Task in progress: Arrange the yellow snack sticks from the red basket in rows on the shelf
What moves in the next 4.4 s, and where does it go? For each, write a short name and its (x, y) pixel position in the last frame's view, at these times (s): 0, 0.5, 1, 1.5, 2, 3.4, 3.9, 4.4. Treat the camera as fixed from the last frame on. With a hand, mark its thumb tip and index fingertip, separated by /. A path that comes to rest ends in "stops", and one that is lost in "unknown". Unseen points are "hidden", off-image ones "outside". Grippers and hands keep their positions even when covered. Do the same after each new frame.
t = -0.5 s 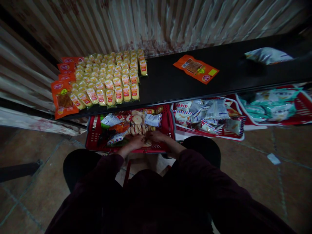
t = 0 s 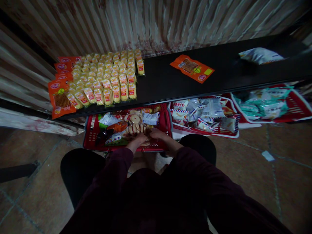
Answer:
left hand: (147, 140)/(148, 139) (147, 139)/(147, 134) (143, 135)/(143, 132) (140, 132)/(139, 131) (141, 132)/(139, 131) (137, 133)/(136, 129) (141, 133)/(137, 125) (144, 134)/(137, 122)
right hand: (150, 137)/(147, 137) (150, 136)/(146, 135) (147, 129)/(145, 128) (143, 130)/(141, 126) (145, 132)/(140, 129) (144, 132)/(141, 131) (143, 133)/(141, 133) (145, 132)/(143, 128)

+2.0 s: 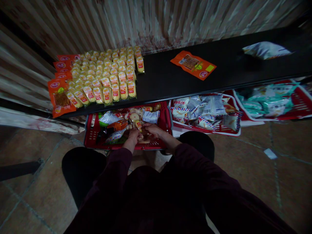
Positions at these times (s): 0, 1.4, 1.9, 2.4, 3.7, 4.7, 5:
yellow wrapped snack stick: (138, 125) (139, 128) (141, 127) (142, 125) (148, 113) (152, 104) (149, 104)
left hand: (141, 130)/(139, 129) (138, 131)/(136, 127) (141, 131)/(137, 123) (144, 132)/(137, 121) (147, 120)/(145, 109) (149, 110)/(150, 106) (153, 110)/(151, 105)

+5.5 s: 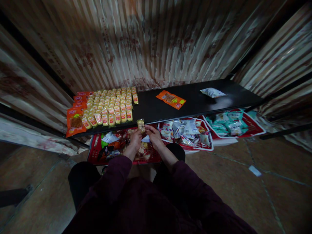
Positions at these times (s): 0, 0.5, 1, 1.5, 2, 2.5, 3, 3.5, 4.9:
yellow wrapped snack stick: (141, 125) (140, 122) (141, 120) (142, 121) (143, 118) (143, 111) (140, 107) (139, 105) (137, 102)
left hand: (142, 130)/(141, 128) (141, 127)/(141, 123) (140, 125)/(140, 120) (142, 126)/(141, 121) (142, 126)/(141, 120) (142, 119)/(141, 114) (141, 114)/(140, 109) (140, 111)/(140, 107) (139, 106)/(138, 105)
right hand: (147, 131)/(144, 126) (147, 127)/(143, 123) (144, 125)/(142, 123) (143, 125)/(142, 123) (144, 122)/(143, 120) (144, 116)/(142, 113) (142, 111)/(141, 108) (141, 110)/(140, 107) (142, 101)/(141, 100)

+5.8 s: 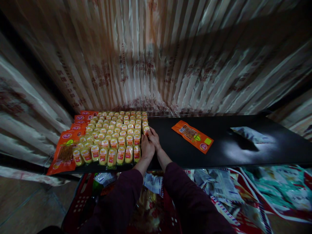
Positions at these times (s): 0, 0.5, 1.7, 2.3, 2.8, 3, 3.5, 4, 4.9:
orange snack packet: (193, 136) (193, 136) (193, 136) (191, 136) (177, 150) (177, 150) (178, 149) (178, 154) (175, 162)
left hand: (149, 141)/(147, 135) (152, 141)/(148, 133) (151, 143)/(148, 136) (158, 150)/(156, 145) (154, 159)/(153, 152) (152, 167)/(153, 159) (148, 189)/(154, 183) (149, 199)/(153, 192) (146, 206)/(150, 204)
right hand: (149, 130)/(148, 127) (145, 133)/(147, 127) (151, 134)/(152, 130) (183, 141)/(185, 138) (166, 156)/(169, 149) (168, 156)/(170, 149) (169, 157)/(171, 149) (168, 165)/(171, 155) (178, 177)/(172, 168)

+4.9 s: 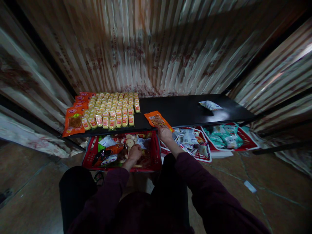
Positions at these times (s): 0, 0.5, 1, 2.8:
orange snack packet: (158, 122) (153, 126) (161, 131) (147, 134)
left hand: (139, 150)/(142, 149) (141, 144)/(140, 134) (152, 136)/(153, 129) unknown
right hand: (160, 130)/(156, 127) (159, 131)/(155, 130) (157, 130)/(156, 131) (151, 145)/(150, 141)

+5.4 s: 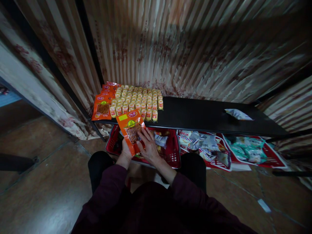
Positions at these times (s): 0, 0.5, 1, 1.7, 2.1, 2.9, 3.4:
orange snack packet: (133, 131) (129, 127) (139, 123) (126, 115) (106, 108) (102, 102) (101, 101)
right hand: (138, 142)/(137, 133) (126, 144)/(131, 129) (137, 136)/(137, 125) (132, 119)/(128, 118) (113, 116)/(111, 111) (106, 116)/(106, 107) (104, 116)/(105, 108)

